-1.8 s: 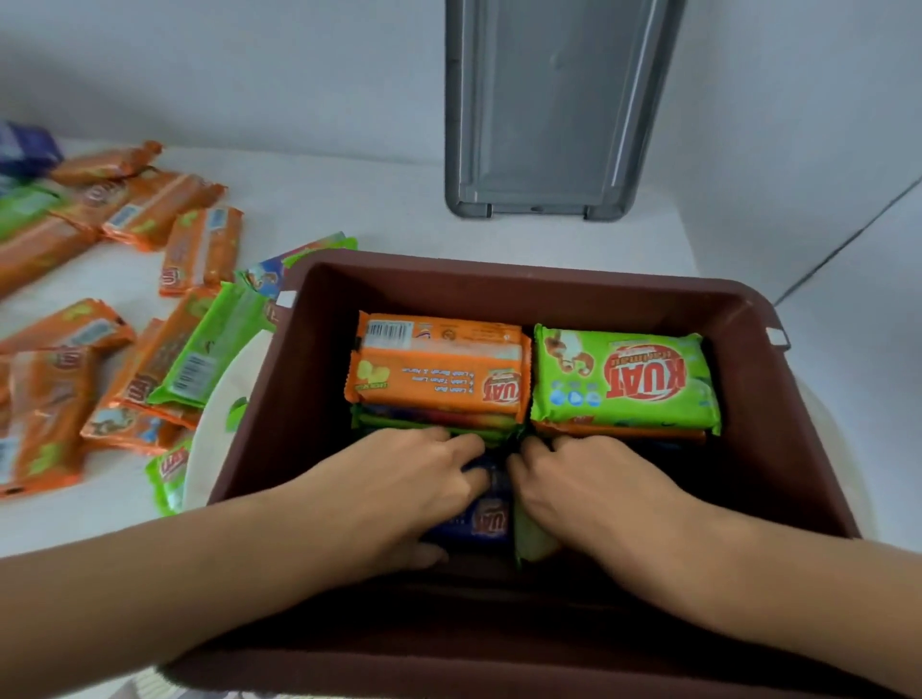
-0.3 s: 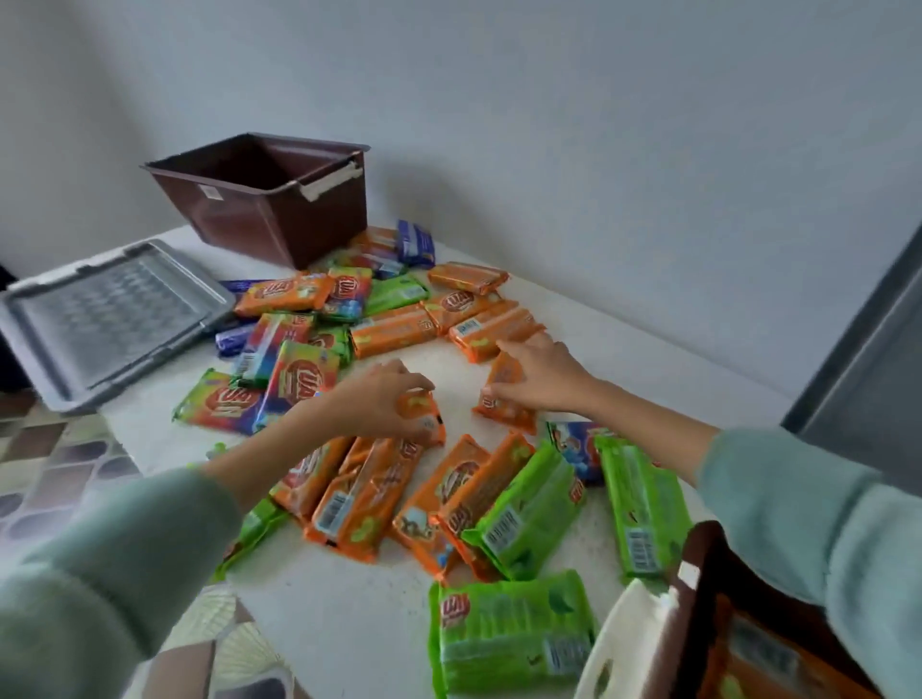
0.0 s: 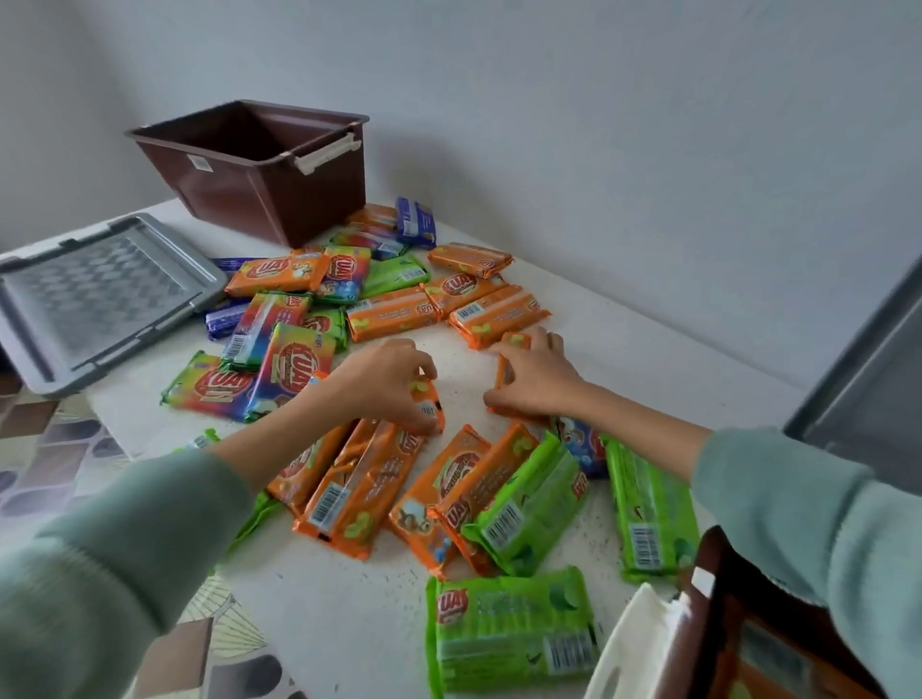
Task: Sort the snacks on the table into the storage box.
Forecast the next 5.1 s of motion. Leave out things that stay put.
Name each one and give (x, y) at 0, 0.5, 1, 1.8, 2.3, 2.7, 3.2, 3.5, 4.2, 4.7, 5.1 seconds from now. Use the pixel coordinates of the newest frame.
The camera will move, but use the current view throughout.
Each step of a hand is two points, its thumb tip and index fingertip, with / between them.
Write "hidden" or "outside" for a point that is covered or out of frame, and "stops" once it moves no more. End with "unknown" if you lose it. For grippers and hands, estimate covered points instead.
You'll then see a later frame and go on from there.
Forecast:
orange snack pack: (401, 404) (397, 391) (575, 284) outside outside outside outside stops
orange snack pack: (519, 378) (515, 373) (767, 329) outside outside outside outside stops
orange snack pack: (305, 464) (305, 464) (305, 464) (305, 464) (305, 464) (305, 464) (305, 464) (305, 464) (305, 464) (332, 432) (337, 430)
orange snack pack: (363, 483) (363, 483) (363, 483) (363, 483) (363, 483) (363, 483) (363, 483) (363, 483) (363, 483) (412, 431) (415, 421)
left hand: (447, 421)/(439, 368) (433, 407)/(430, 343) (633, 319)/(647, 221) outside outside outside outside (611, 368)/(608, 337) (313, 445)/(323, 391) (362, 444)/(337, 368) (363, 442)/(346, 369)
right hand: (479, 394)/(489, 338) (484, 396)/(489, 321) (716, 355)/(708, 209) outside outside outside outside (667, 442)/(661, 306) (380, 467)/(384, 372) (455, 404)/(390, 377) (449, 413)/(396, 377)

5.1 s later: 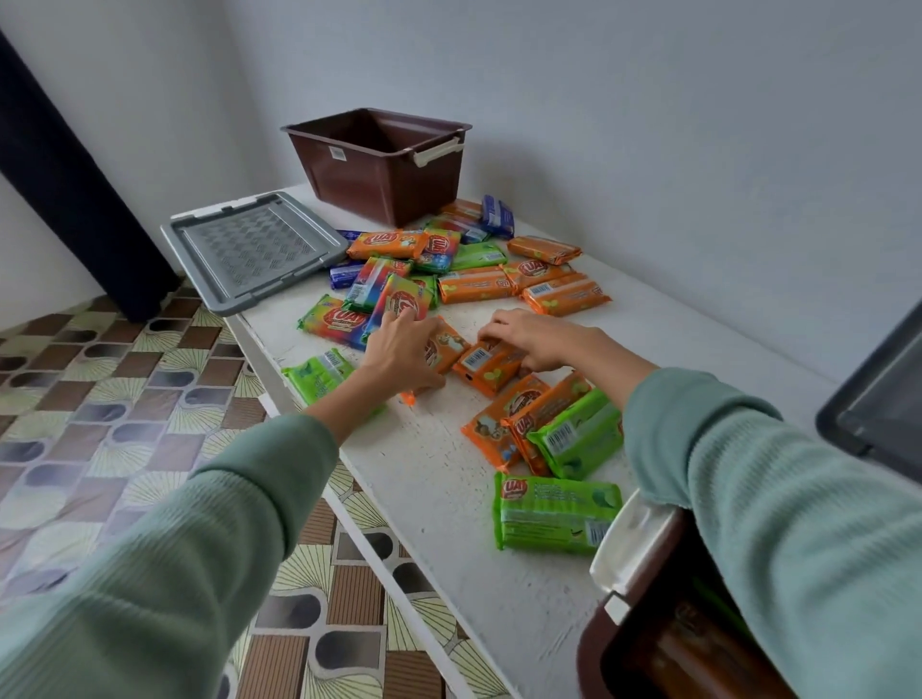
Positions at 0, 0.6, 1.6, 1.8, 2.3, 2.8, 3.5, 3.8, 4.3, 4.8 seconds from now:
orange snack pack: (435, 356) (599, 263) outside outside outside stops
orange snack pack: (494, 360) (726, 293) outside outside outside stops
rainbow snack pack: (375, 282) (375, 282) (375, 282) (375, 282) (375, 282) (375, 282) (375, 282) (380, 283) (385, 278) (387, 260)
rainbow snack pack: (399, 306) (399, 306) (399, 306) (399, 306) (399, 306) (399, 306) (399, 306) (412, 308) (424, 314) (463, 299)
left hand: (450, 374)/(441, 317) (611, 298)/(633, 221) outside outside outside (611, 278)/(621, 258) (344, 294)/(331, 268) (369, 283)/(368, 263) (394, 302)/(374, 282) (410, 286)/(401, 246)
right hand: (518, 364)/(477, 331) (712, 329)/(731, 247) outside outside outside (662, 331)/(654, 248) (360, 312)/(402, 261) (384, 321)/(408, 268) (414, 326)/(427, 277) (444, 314)/(455, 258)

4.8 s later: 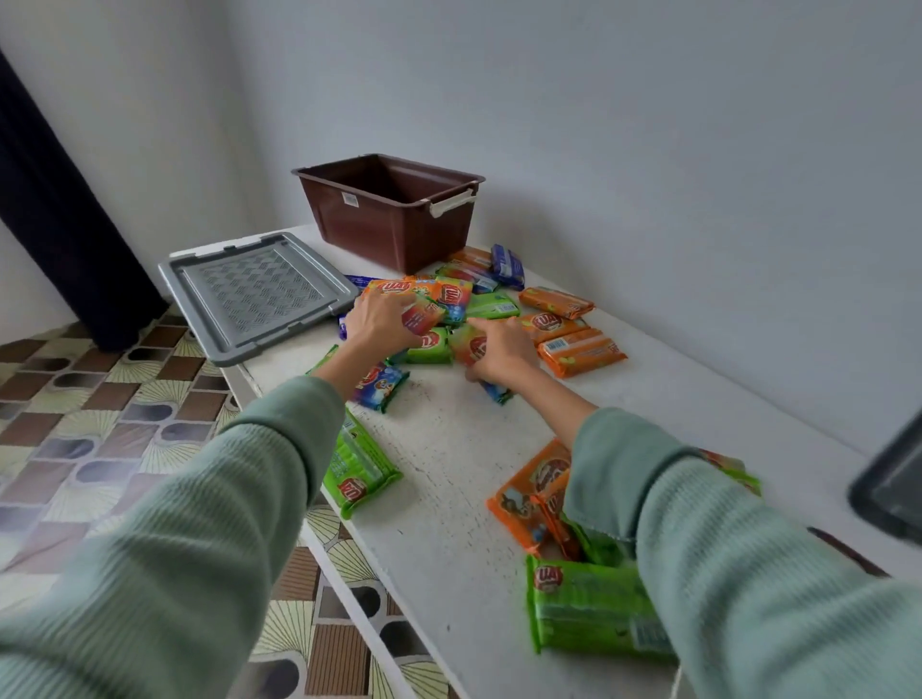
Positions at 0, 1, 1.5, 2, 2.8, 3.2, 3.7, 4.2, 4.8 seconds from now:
rainbow snack pack: (403, 314) outside outside outside outside stops
rainbow snack pack: (483, 357) outside outside outside outside stops
orange snack pack: (492, 338) (492, 338) (492, 338) (492, 338) (492, 338) (492, 338) (491, 339) (498, 354) (673, 304)
orange snack pack: (581, 352) (581, 352) (581, 352) (581, 352) (581, 352) (581, 352) (573, 360) (589, 371) (812, 331)
left hand: (427, 341)/(417, 298) outside outside outside outside (567, 302)/(562, 266) (521, 350)/(507, 311) (527, 370)/(513, 333) (720, 328)/(710, 270)
right hand: (462, 372)/(473, 313) outside outside outside outside (611, 330)/(608, 276) (556, 382)/(561, 328) (564, 390)/(573, 348) (759, 346)/(787, 292)

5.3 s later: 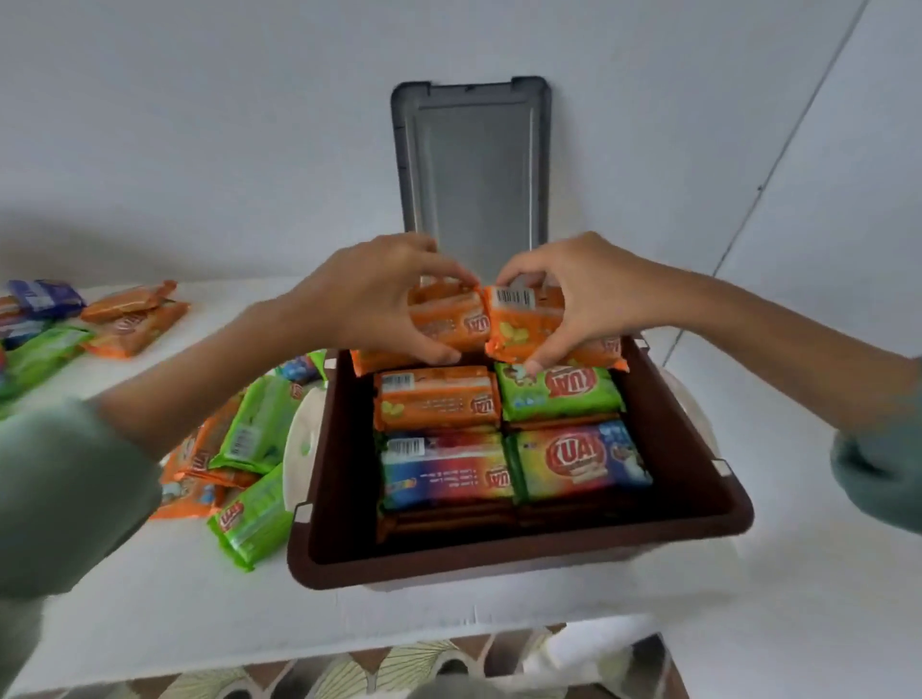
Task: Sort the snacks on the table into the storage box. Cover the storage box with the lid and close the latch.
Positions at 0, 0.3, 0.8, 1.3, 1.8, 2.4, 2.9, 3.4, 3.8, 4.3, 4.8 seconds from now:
gray plastic lid: (473, 187) (473, 187) (473, 187) (473, 187) (473, 187) (477, 186) (493, 85) (483, 137) (507, 260) (523, 374) (505, 408)
orange snack pack: (425, 329) (466, 444) (458, 469) (455, 465) (455, 465) (455, 465) (455, 465) (455, 465) (455, 465) (455, 465) hidden
orange snack pack: (552, 327) (588, 441) (587, 459) (587, 454) (587, 454) (587, 454) (587, 454) (587, 454) (587, 454) (587, 454) hidden
left hand: (471, 353)/(479, 282) (504, 482)/(528, 382) (502, 505)/(524, 403) (495, 261)/(492, 234) (455, 201)/(421, 146) (454, 219)/(409, 137) (449, 147)/(385, 9) (405, 143)/(264, 61) (311, 210)/(370, 228) (417, 367)/(419, 339) (431, 387)/(397, 355)
right hand: (517, 375)/(488, 290) (553, 482)/(516, 391) (538, 506)/(505, 408) (497, 294)/(485, 229) (464, 208)/(487, 143) (478, 203)/(526, 141) (508, 121)/(564, 18) (551, 155)/(606, 78) (644, 203)/(608, 215) (601, 344)/(585, 289) (572, 371)/(598, 316)

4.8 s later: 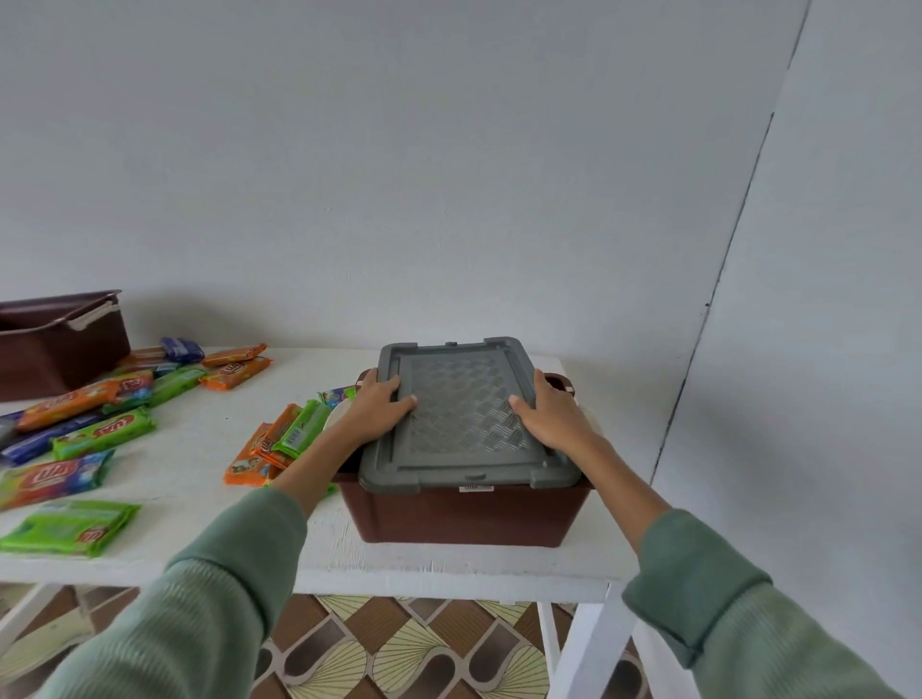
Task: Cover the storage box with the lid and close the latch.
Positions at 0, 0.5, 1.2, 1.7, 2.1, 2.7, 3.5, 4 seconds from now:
left hand: (417, 396)/(400, 380) (472, 358)/(476, 327) (390, 375)/(380, 368) (391, 401)/(378, 379) (391, 403)/(366, 376) (393, 405)/(392, 377) (359, 392)/(347, 379) (367, 396)/(353, 376)
right hand: (510, 396)/(536, 367) (498, 424)/(535, 389) (534, 398)/(556, 372) (529, 400)/(546, 381) (569, 414)/(585, 371) (534, 414)/(553, 396) (562, 405)/(571, 396) (559, 406)/(569, 390)

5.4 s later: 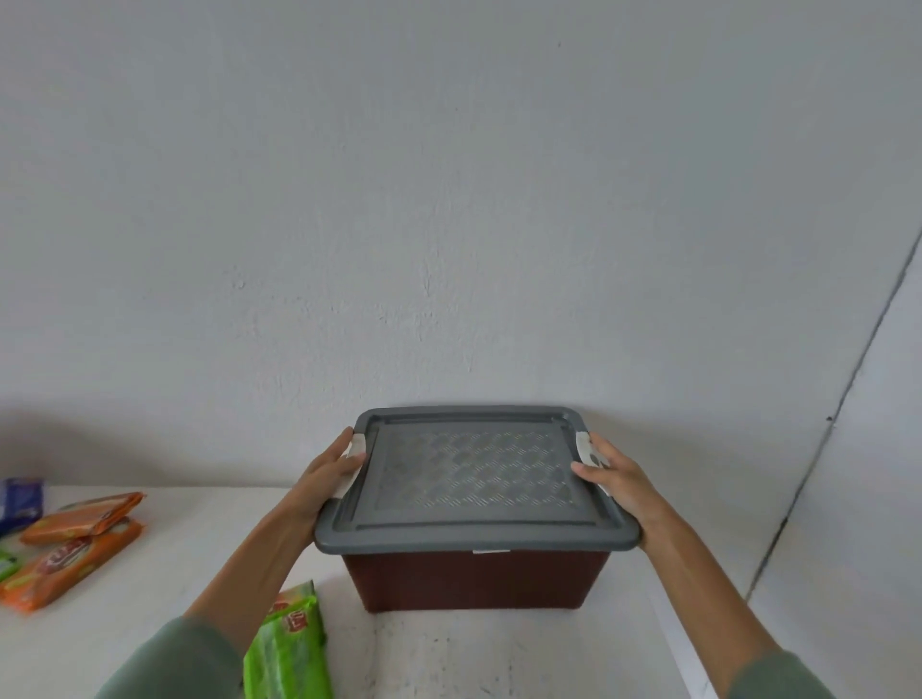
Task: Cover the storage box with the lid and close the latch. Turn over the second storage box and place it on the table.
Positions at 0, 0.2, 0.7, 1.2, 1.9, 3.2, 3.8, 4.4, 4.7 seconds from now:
gray plastic lid: (475, 473) (471, 466) (470, 466) (481, 473) hidden hidden (441, 458) stops
left hand: (365, 453)/(354, 428) (364, 441)/(357, 420) (374, 435)/(357, 409) (311, 473)/(316, 448) outside outside outside (91, 652)/(136, 542) (206, 643)/(233, 544)
right hand: (569, 464)/(576, 430) (563, 457)/(563, 429) (551, 433)/(576, 412) (485, 437)/(506, 402) outside outside outside outside outside

